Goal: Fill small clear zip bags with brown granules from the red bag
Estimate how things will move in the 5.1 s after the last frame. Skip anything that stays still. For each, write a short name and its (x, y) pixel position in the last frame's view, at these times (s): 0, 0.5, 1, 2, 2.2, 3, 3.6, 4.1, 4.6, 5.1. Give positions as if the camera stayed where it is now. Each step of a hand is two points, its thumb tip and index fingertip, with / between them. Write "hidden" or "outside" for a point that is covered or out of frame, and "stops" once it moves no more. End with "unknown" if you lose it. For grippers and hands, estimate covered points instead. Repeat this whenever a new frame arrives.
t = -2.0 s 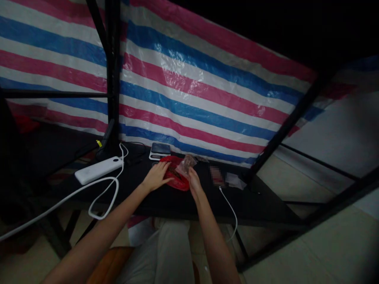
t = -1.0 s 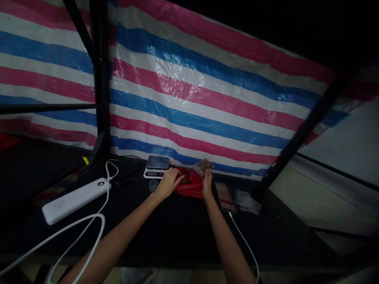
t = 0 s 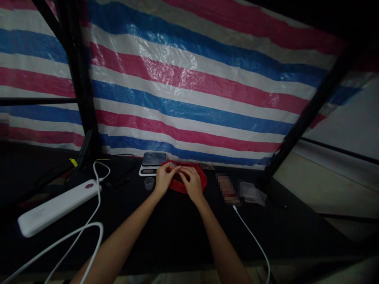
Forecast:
small clear zip bag: (178, 168) (180, 171) (179, 171) (181, 174) (182, 175) (184, 174) (185, 174) (187, 175) (179, 162) (181, 169)
left hand: (178, 167)/(175, 170) (182, 171)/(182, 174) (182, 172)/(182, 175) (183, 171)/(182, 175) (183, 173)/(183, 176) (185, 174)/(185, 178) (185, 177)/(183, 180) (184, 176)/(184, 179) (177, 166)/(178, 168) (179, 173)/(175, 162)
right hand: (182, 173)/(179, 168) (183, 174)/(181, 171) (183, 175)/(181, 172) (184, 173)/(182, 171) (185, 173)/(182, 172) (186, 173)/(185, 172) (187, 174)/(187, 166) (191, 170)/(188, 169) (186, 165)/(184, 163) (192, 177)/(184, 168)

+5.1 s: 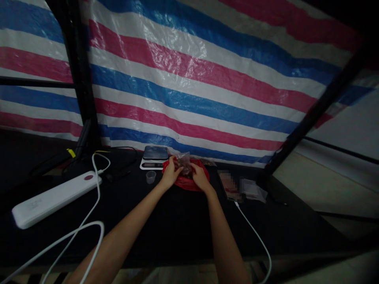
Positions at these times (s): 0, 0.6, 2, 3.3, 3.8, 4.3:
left hand: (182, 167)/(178, 157) (184, 165)/(183, 160) (180, 162)/(179, 163) (185, 168)/(182, 168) (182, 167)/(178, 167) (180, 167)/(179, 170)
right hand: (194, 172)/(186, 163) (193, 161)/(187, 159) (191, 161)/(189, 159) (195, 160)/(193, 157) (186, 169)/(186, 168) (186, 169)/(187, 170)

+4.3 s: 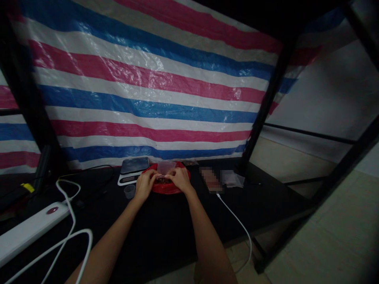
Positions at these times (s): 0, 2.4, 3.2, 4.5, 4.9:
small clear zip bag: (165, 168) (233, 179) stops
small clear zip bag: (190, 163) (190, 163) (187, 162) (153, 169) (154, 171)
left hand: (159, 174)/(159, 177) (150, 168)/(152, 168) (152, 170)/(155, 171) (158, 173)/(160, 173) (161, 175)/(161, 175)

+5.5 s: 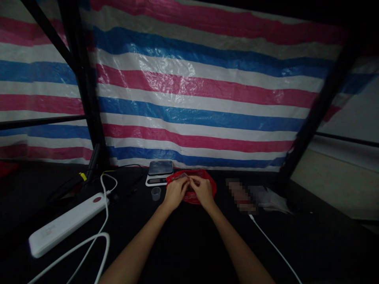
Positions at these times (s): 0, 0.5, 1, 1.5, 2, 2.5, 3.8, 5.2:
small clear zip bag: (185, 177) (189, 177) (191, 176) (187, 177) (190, 178) (190, 179) (189, 176) (191, 183)
left hand: (188, 182)/(191, 183) (187, 183)/(186, 185) (187, 178)/(189, 191) (187, 179)/(185, 179) (189, 178)/(187, 173) (188, 179)/(186, 177) (184, 180)/(182, 182) (182, 178)/(183, 180)

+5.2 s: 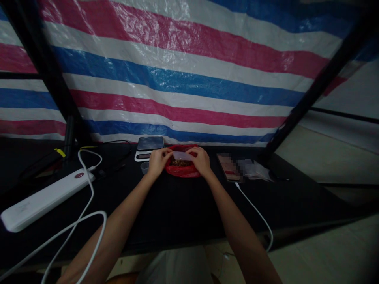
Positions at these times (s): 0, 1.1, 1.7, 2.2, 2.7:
small clear zip bag: (182, 156) (184, 149) stops
left hand: (173, 153)/(174, 154) (176, 156)/(177, 157) (175, 154)/(176, 156) (180, 159)/(179, 160) (180, 158)/(180, 159)

